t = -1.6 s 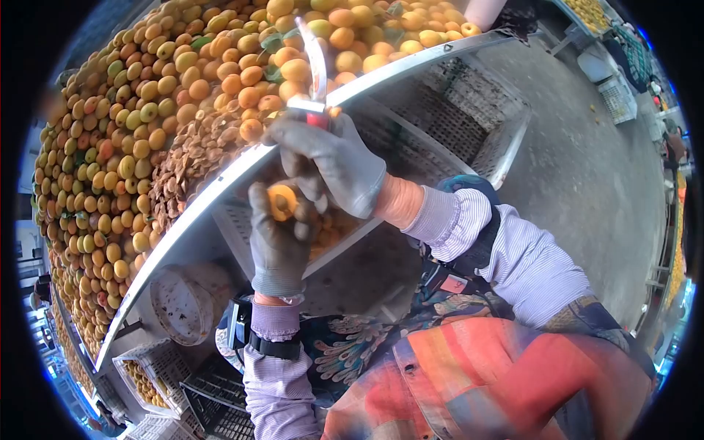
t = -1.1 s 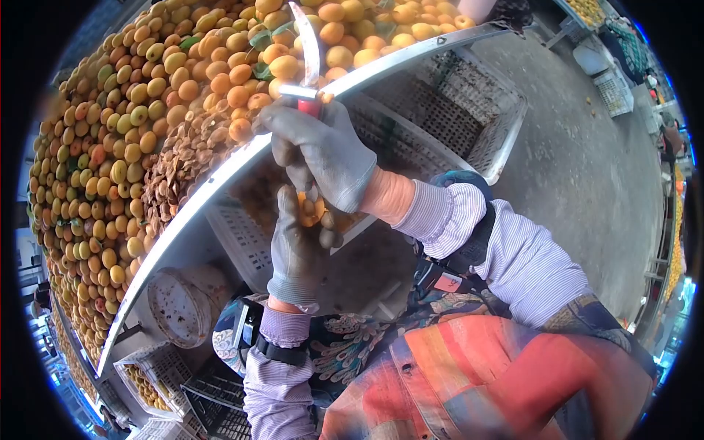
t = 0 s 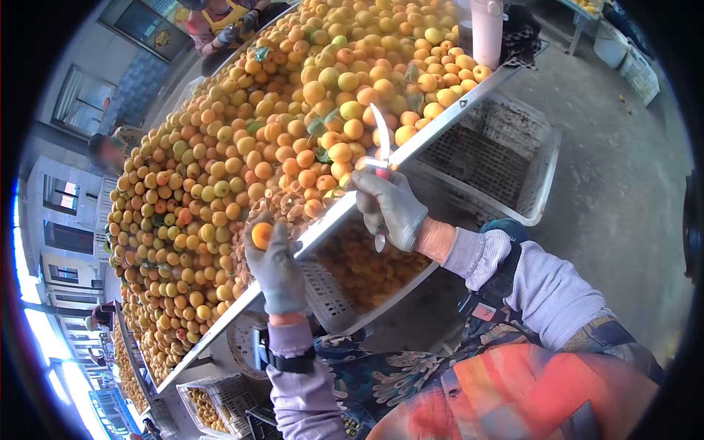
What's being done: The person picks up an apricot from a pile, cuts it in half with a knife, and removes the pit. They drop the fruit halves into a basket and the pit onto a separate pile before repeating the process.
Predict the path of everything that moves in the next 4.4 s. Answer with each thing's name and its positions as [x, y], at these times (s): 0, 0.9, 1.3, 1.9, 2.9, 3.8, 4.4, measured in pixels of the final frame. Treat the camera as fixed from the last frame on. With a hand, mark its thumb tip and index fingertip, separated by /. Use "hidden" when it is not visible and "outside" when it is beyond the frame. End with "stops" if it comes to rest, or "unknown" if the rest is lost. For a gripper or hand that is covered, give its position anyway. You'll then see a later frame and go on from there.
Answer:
curved knife with red handle: [382, 166] [397, 165] [414, 164] [414, 168] [351, 242] [352, 254] [352, 259]
orange apricot half: [262, 234] [240, 197] [318, 251] hidden hidden hidden hidden
yellow-orange apricot: hidden hidden hidden [313, 93] [315, 242] [315, 253] [318, 254]
left hand: [281, 225]/[271, 218] [253, 193]/[249, 186] [318, 251]/[309, 234] [323, 95]/[304, 82] [311, 259]/[303, 232] [305, 272]/[299, 226] [306, 266]/[302, 229]
right hand: [358, 172]/[353, 186] [373, 176]/[376, 186] [391, 174]/[393, 186] [391, 176]/[389, 189] [344, 264]/[353, 267] [343, 274]/[346, 275] [353, 279]/[358, 275]

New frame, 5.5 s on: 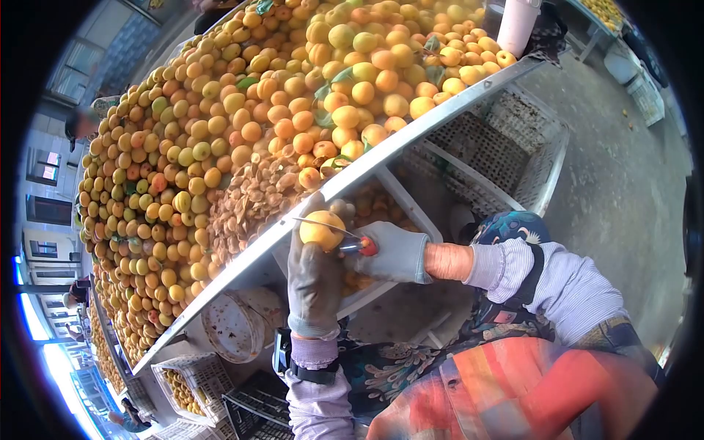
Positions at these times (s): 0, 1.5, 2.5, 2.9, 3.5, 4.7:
curved knife with red handle: [360, 241] [384, 237] [384, 238] [390, 238] [389, 239] [396, 190]
yellow-orange apricot: [321, 230] [344, 237] [339, 236] [362, 238] [357, 239] [336, 252]
left hand: [323, 249]/[322, 205] [361, 252]/[348, 212] [360, 247]/[343, 214] [380, 247]/[365, 217] [377, 249]/[366, 226] [329, 233]/[340, 221]
right hand: [350, 263]/[345, 254] [374, 258]/[380, 253] [380, 260]/[390, 255] [390, 266]/[398, 262] [391, 264]/[395, 257] [371, 223]/[372, 229]

